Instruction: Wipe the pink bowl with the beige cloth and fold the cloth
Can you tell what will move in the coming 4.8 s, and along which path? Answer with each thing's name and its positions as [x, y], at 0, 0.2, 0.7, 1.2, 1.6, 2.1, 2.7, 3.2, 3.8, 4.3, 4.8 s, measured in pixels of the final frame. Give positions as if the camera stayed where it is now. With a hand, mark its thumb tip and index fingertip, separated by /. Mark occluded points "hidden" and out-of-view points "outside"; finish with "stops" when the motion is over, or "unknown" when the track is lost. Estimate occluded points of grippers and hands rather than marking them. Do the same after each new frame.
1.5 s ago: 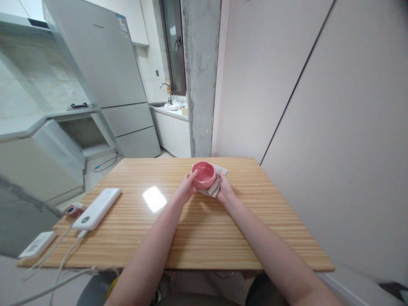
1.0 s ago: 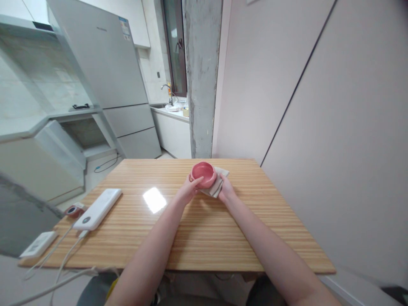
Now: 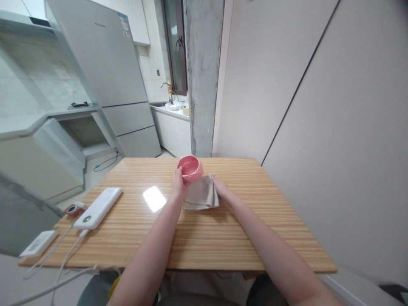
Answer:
pink bowl: [191, 168] [197, 172] [249, 164] [256, 168] stops
beige cloth: [202, 194] [205, 197] [205, 197] [204, 193] [204, 192] [204, 185] [206, 188] [207, 187] [203, 184] stops
left hand: [182, 166]/[182, 164] [190, 168]/[190, 168] [213, 192]/[211, 194] [211, 205]/[213, 201] [194, 176]/[197, 177] unknown
right hand: [211, 174]/[205, 180] [205, 183]/[208, 170] [240, 170]/[245, 170] [245, 170]/[253, 170] [213, 186]/[219, 186] [228, 173]/[228, 170] [231, 184]/[231, 185] [232, 182]/[231, 177] [221, 186]/[221, 182] [220, 180]/[216, 180] [218, 178]/[214, 177]

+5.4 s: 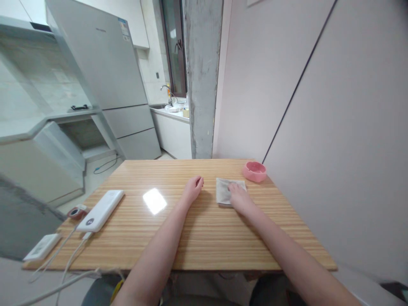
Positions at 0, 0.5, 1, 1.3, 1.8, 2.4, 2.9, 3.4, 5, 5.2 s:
pink bowl: [255, 172] [255, 172] [255, 172] [255, 172] [255, 172] [219, 169] [170, 171] [146, 176] stops
beige cloth: [229, 192] [265, 199] [268, 201] [268, 201] [268, 201] [268, 201] [268, 201] [269, 200] [131, 208] [131, 208]
left hand: [203, 179]/[202, 187] [206, 181]/[207, 181] [207, 190]/[210, 189] [208, 190]/[211, 189] [210, 187]/[208, 193] [210, 187]/[208, 172] [176, 180]/[172, 176] [153, 184]/[148, 180] [212, 181]/[215, 183] [211, 184]/[216, 183]
right hand: [234, 194]/[228, 189] [253, 188]/[249, 191] [201, 180]/[201, 186] [201, 180]/[202, 185] [235, 167]/[238, 163] [218, 178]/[220, 177] [224, 174]/[226, 170] [244, 188]/[246, 189] [209, 177]/[206, 180] [206, 180]/[206, 181]

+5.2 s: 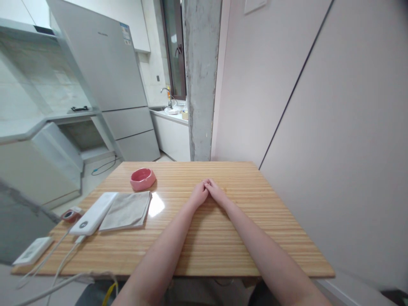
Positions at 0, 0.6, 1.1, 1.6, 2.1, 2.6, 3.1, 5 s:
pink bowl: [143, 179] [143, 179] [174, 173] [200, 182] [201, 184] [201, 184] [201, 184] [197, 176]
beige cloth: [127, 211] [127, 211] [127, 211] [127, 211] [131, 209] [170, 213] [217, 170] [206, 184]
left hand: [208, 187]/[213, 186] [163, 171]/[159, 164] [176, 180]/[175, 180] [205, 192]/[204, 192] [129, 203]/[128, 199] [164, 205]/[164, 204] [186, 172]/[187, 174] [199, 177]/[186, 171]
right hand: [203, 182]/[203, 184] [212, 178]/[206, 187] [213, 176]/[207, 178] [205, 183]/[204, 174] [206, 182]/[205, 174] [203, 183]/[209, 167] [219, 172]/[217, 164] [202, 189]/[195, 187]

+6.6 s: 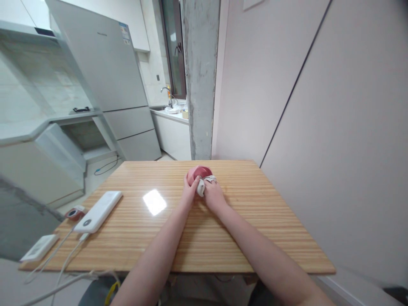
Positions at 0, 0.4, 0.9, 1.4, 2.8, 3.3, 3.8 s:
beige cloth: [205, 184] [203, 183] [205, 184] [205, 185] [205, 184] [206, 185] [219, 171]
right hand: [202, 188]/[197, 185] [202, 188]/[198, 185] [201, 187]/[198, 183] [201, 188]/[197, 182] [203, 188]/[198, 184] [204, 191]/[198, 185] [215, 178]/[212, 171]

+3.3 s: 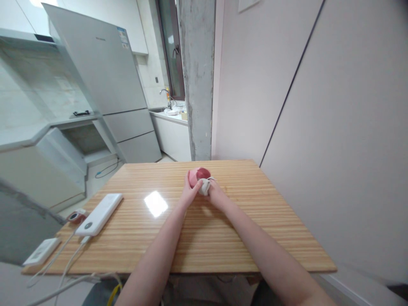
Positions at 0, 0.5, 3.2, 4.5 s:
beige cloth: [206, 185] [219, 171] [213, 176] [202, 183]
left hand: [200, 180]/[189, 171] [193, 178]/[190, 172] [193, 173]/[202, 172] [192, 176]/[196, 174]
right hand: [204, 192]/[198, 186] [215, 178]/[212, 171] [211, 182]/[211, 180] [201, 189]/[202, 189]

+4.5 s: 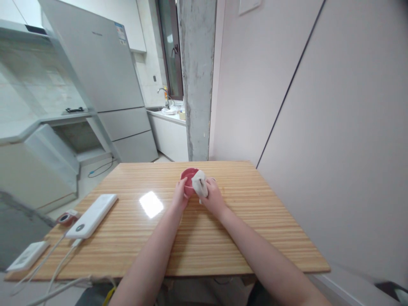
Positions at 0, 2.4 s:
pink bowl: [190, 181] [199, 184]
beige cloth: [200, 184] [216, 175]
right hand: [199, 190]/[199, 190] [214, 172]/[210, 172]

